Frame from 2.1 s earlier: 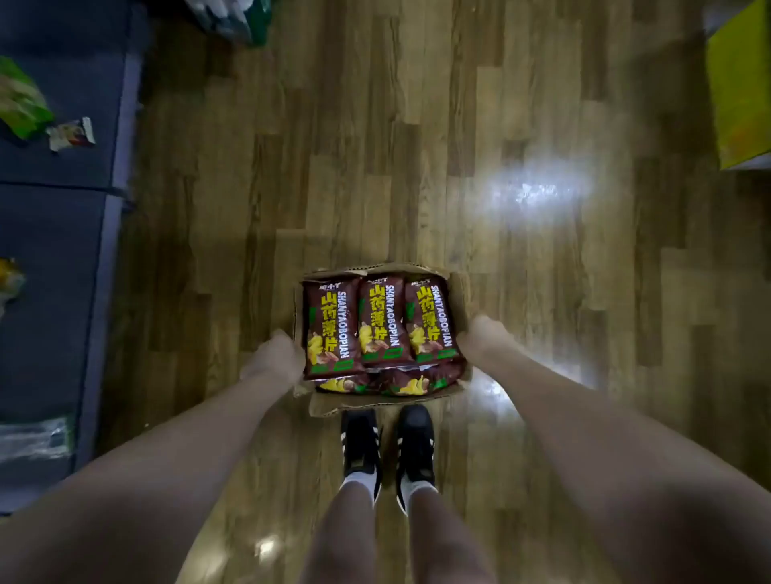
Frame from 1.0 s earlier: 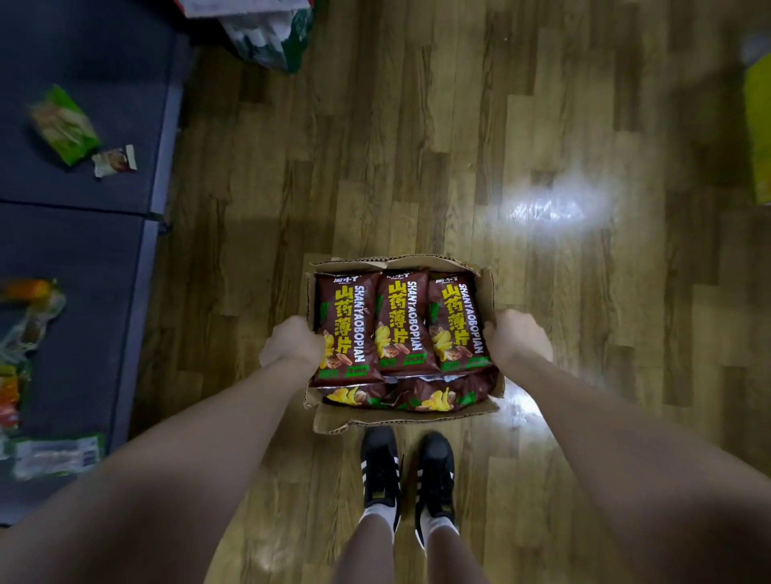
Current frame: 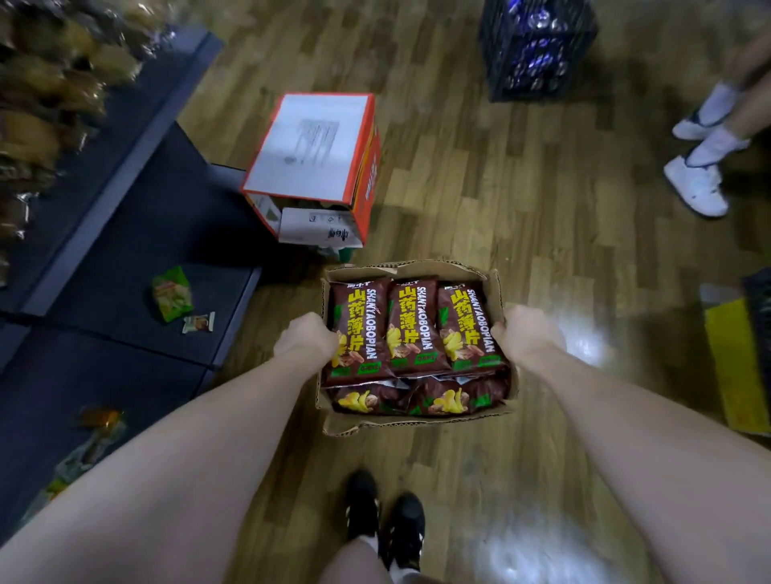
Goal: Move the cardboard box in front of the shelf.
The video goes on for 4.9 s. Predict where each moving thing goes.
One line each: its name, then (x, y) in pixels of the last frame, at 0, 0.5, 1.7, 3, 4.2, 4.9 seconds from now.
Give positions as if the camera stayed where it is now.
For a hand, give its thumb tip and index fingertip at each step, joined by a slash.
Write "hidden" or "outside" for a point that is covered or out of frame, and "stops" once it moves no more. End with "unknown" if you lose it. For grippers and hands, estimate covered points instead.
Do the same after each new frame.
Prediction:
open brown cardboard box: (417, 347) (386, 197) outside outside (242, 18) (230, 19)
left hand: (336, 331)/(326, 339) (293, 182)/(277, 193) outside/(195, 9) (203, 22)/(209, 48) (189, 55)/(193, 73) (176, 53)/(174, 73)
right hand: (500, 322)/(506, 331) (478, 161)/(485, 169) outside outside outside outside

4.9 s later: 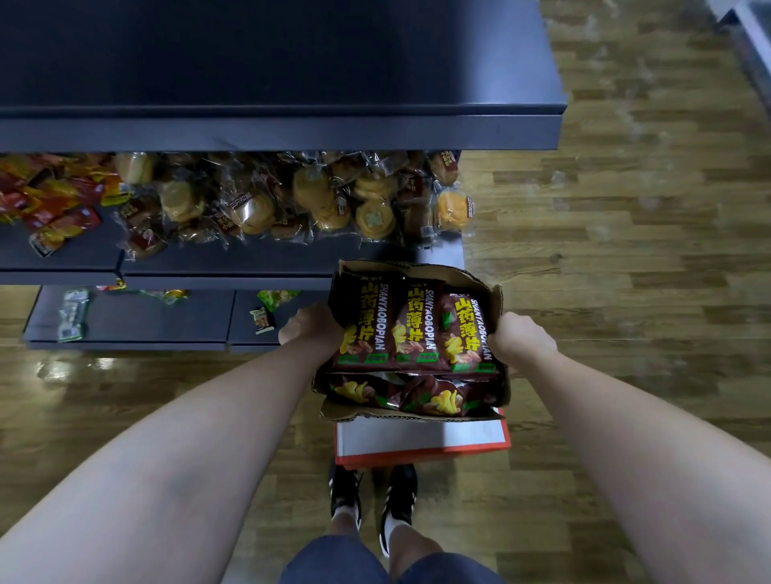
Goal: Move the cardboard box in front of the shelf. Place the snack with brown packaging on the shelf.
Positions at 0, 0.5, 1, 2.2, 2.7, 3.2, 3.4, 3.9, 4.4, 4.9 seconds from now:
brown yam chip bag: (365, 320) (365, 320) (365, 320) (380, 309) (376, 309) (378, 306) (379, 306) (382, 301) (377, 272) (296, 186)
brown yam chip bag: (418, 324) (418, 324) (418, 324) (430, 302) (426, 301) (428, 300) (429, 300) (441, 297) (470, 287) (451, 222)
left hand: (330, 321)/(325, 316) (338, 308)/(329, 310) (341, 304)/(332, 306) (407, 299)/(400, 261) (396, 299)/(401, 266) (397, 294)/(407, 269) (400, 298)/(407, 270) (393, 298)/(409, 266) (393, 286)/(414, 237) (303, 226)/(323, 141)
right hand: (501, 337)/(497, 337) (507, 328)/(509, 326) (511, 332)/(515, 328) (408, 304)/(413, 283) (401, 305)/(421, 273) (405, 300)/(411, 278) (406, 308)/(411, 277) (435, 306)/(422, 270) (473, 303)/(444, 236) (424, 238)/(398, 151)

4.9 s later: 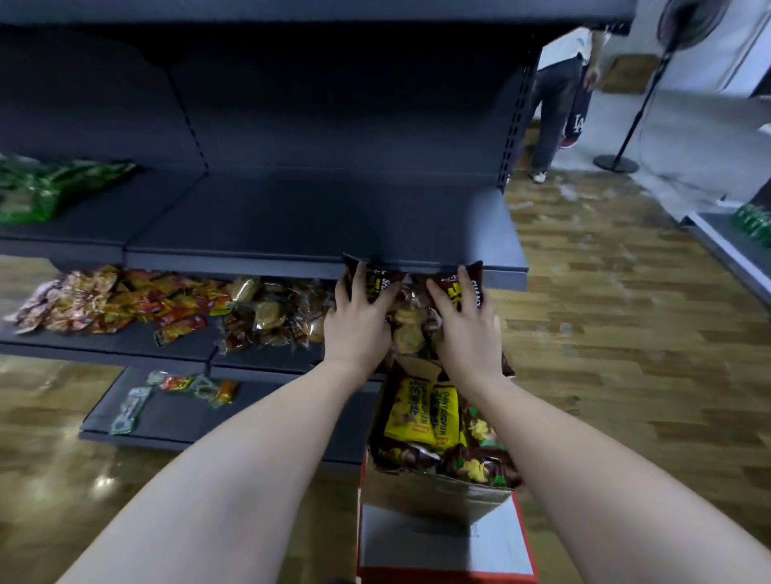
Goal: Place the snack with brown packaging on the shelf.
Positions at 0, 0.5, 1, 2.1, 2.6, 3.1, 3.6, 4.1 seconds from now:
brown yam chip bag: (371, 301) (311, 238) (232, 180) (235, 147) (244, 148) (238, 146) (225, 130) (231, 116)
brown yam chip bag: (459, 307) (410, 241) (323, 184) (295, 145) (294, 151) (283, 158) (239, 160) (238, 160)
left hand: (380, 316)/(396, 276) (323, 260)/(337, 213) (237, 193)/(252, 154) (239, 154)/(245, 121) (253, 154)/(248, 120) (252, 151)/(244, 121) (211, 148)/(214, 130) (221, 156)/(211, 121)
right hand: (447, 332)/(433, 284) (400, 256)/(382, 201) (314, 191)/(298, 138) (283, 150)/(273, 107) (282, 155)/(271, 114) (269, 161)/(260, 119) (219, 159)/(215, 126) (214, 190)/(215, 141)

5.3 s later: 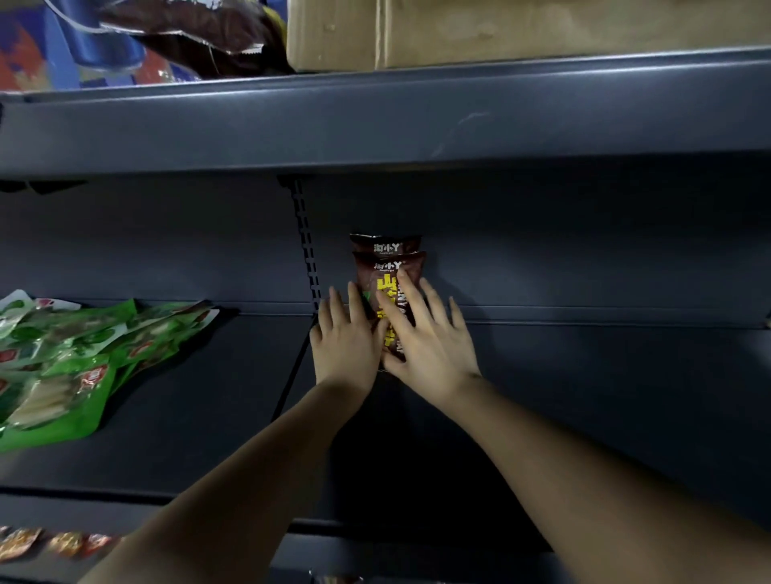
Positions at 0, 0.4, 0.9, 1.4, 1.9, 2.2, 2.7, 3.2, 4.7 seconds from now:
left hand: (384, 314)/(348, 278) (452, 357)/(435, 347) outside/(729, 505) outside outside outside outside outside outside
right hand: (379, 351)/(386, 289) (477, 382)/(479, 346) outside outside outside outside outside outside outside

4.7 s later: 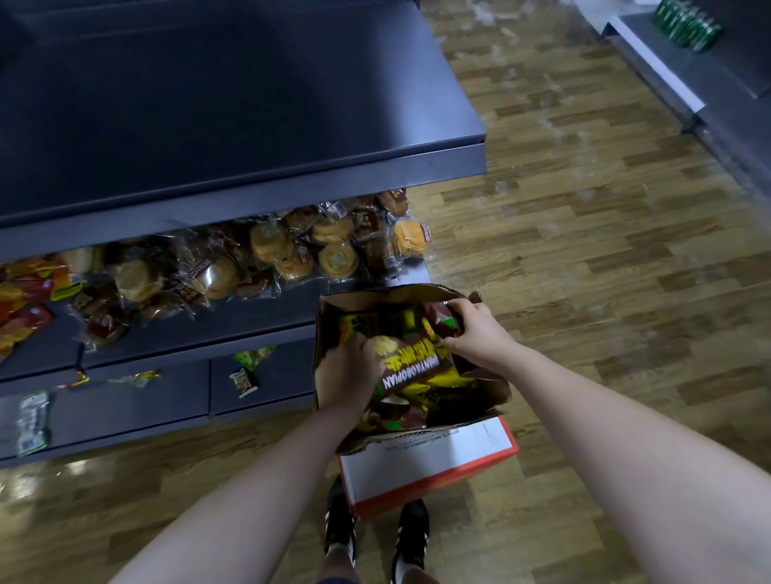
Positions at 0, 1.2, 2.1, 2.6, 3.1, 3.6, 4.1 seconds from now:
brown yam chip bag: (453, 334) (446, 343) (453, 300) (342, 220) outside outside outside
brown yam chip bag: (404, 361) (392, 351) (347, 319) (142, 265) outside outside outside
left hand: (371, 344)/(365, 351) (401, 373)/(421, 324) (358, 358)/(372, 296) (195, 317)/(174, 219) outside outside outside
right hand: (442, 341)/(448, 303) (436, 365)/(431, 318) (451, 337)/(427, 268) (373, 270)/(322, 166) (119, 160)/outside outside outside

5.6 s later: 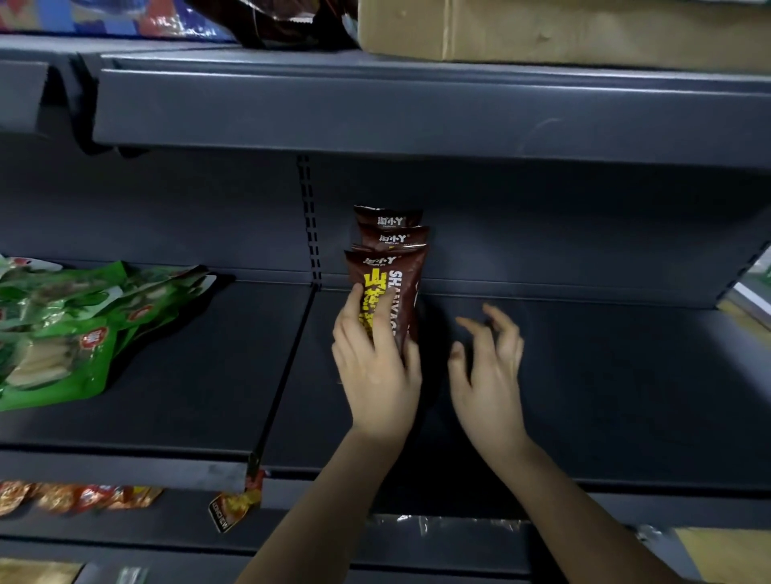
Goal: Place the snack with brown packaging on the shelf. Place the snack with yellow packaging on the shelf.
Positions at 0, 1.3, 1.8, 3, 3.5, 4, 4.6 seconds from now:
brown yam chip bag: (383, 307) (392, 310) (391, 316) (429, 351) (429, 351) hidden hidden
left hand: (400, 334)/(387, 294) (413, 333)/(372, 291) (409, 347)/(355, 296) outside outside outside outside
right hand: (460, 343)/(461, 322) (390, 309)/(397, 291) (390, 319)/(400, 299) outside outside outside outside

